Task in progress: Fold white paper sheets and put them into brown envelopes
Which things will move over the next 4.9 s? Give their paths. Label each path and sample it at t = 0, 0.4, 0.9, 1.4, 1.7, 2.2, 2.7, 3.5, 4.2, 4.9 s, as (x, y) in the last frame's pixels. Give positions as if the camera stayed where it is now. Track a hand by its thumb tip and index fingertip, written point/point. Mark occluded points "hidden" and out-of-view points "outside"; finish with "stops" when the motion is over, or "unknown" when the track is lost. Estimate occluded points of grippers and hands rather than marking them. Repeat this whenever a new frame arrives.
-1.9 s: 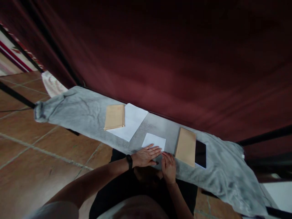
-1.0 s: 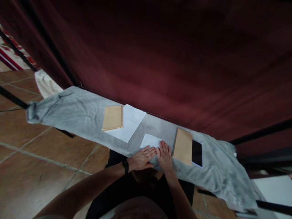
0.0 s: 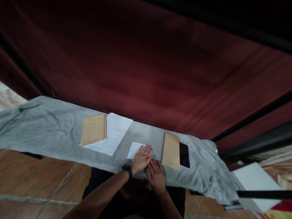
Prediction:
left hand: (151, 157)/(153, 150) (148, 156)/(149, 147) (135, 160)/(138, 153) (135, 155)/(137, 156) (134, 145)/(134, 143) (130, 154)/(135, 145) (147, 160)/(150, 152) (140, 162)/(142, 149) stops
right hand: (149, 170)/(147, 163) (150, 169)/(147, 163) (150, 166)/(148, 158) (152, 160)/(149, 156) (154, 149)/(152, 150) (152, 150)/(152, 146) (149, 164)/(147, 156) (146, 169)/(149, 158) (141, 157)/(143, 149) (146, 161)/(149, 151)

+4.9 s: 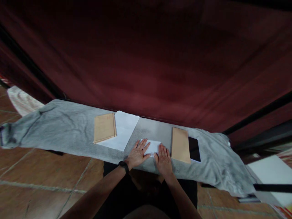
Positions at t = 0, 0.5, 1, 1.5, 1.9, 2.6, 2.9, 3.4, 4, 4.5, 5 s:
left hand: (150, 156)/(150, 144) (150, 156)/(151, 144) (150, 154)/(150, 143) (161, 151)/(163, 144) (156, 149)/(155, 141) (148, 149)/(145, 140) (139, 145)/(136, 136) (150, 152)/(152, 145) (151, 153)/(151, 144) (146, 153)/(143, 143) (145, 152)/(143, 142)
right hand: (156, 155)/(158, 146) (157, 162)/(159, 152) (159, 164)/(160, 155) (160, 163)/(159, 155) (160, 164)/(159, 156) (156, 144)/(154, 139) (157, 140)/(154, 140) (156, 158)/(151, 156) (153, 152)/(154, 143) (156, 156)/(159, 147) (157, 166)/(158, 156)

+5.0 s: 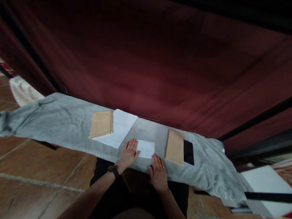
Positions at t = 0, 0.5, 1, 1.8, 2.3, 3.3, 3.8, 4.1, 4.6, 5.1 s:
left hand: (140, 151)/(139, 142) (154, 153)/(156, 146) unknown
right hand: (150, 167)/(152, 156) (151, 167)/(152, 157) (154, 167)/(152, 159) (154, 168)/(152, 159) (149, 158)/(149, 149) (152, 155)/(151, 146) (151, 157)/(153, 148) (149, 165)/(151, 154) (151, 169)/(153, 158) (147, 161)/(148, 152)

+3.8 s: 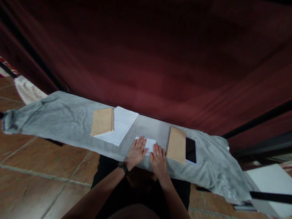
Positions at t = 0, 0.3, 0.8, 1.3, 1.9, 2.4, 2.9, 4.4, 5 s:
left hand: (147, 150)/(147, 139) (149, 153)/(148, 141) (150, 155)/(148, 142) (149, 153)/(148, 142) (148, 152)/(148, 142) (148, 152)/(148, 141) (158, 154)/(159, 147) (141, 149)/(141, 139) (139, 150)/(139, 140)
right hand: (152, 154)/(154, 145) (150, 162)/(151, 152) (152, 166)/(154, 156) (148, 159)/(149, 150) (151, 152)/(153, 143) (150, 161)/(152, 151) (153, 163)/(152, 156) (155, 163)/(153, 155) (145, 150)/(148, 142)

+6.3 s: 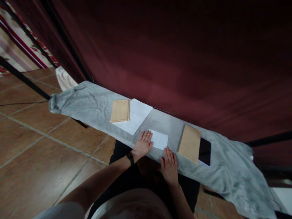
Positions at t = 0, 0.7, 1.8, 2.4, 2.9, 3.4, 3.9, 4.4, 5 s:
folded white paper sheet: (157, 140) (157, 139) (156, 139) (156, 139) (162, 136) (158, 138) stops
left hand: (153, 143)/(152, 134) (166, 150)/(168, 144) (165, 147)/(168, 140) (151, 146)/(158, 144) (156, 139)/(159, 139) (155, 142)/(152, 139) (148, 141)/(149, 136) (152, 142)/(155, 136) (155, 145)/(158, 137)
right hand: (161, 159)/(165, 149) (163, 158)/(165, 150) (163, 158)/(164, 149) (167, 154)/(164, 147) (169, 149)/(171, 142) (167, 145)/(164, 142) (169, 142)/(169, 137) (168, 143)/(170, 138) (157, 142)/(159, 135)

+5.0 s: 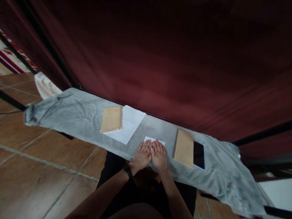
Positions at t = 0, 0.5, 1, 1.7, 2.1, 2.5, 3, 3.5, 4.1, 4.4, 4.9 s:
left hand: (150, 154)/(153, 145) (149, 152)/(149, 143) (149, 148)/(150, 140) (147, 149)/(148, 139) (145, 148)/(148, 139) (145, 148)/(147, 139) (149, 156)/(152, 146) (149, 160)/(148, 147) (152, 168)/(154, 154) stops
right hand: (152, 150)/(154, 143) (153, 151)/(156, 143) (153, 151)/(156, 143) (151, 146)/(155, 139) (148, 147)/(151, 139) (155, 150)/(160, 142) (157, 151)/(162, 143) (157, 151)/(162, 144) (157, 152)/(162, 145) (155, 159)/(155, 150) (154, 163)/(157, 152)

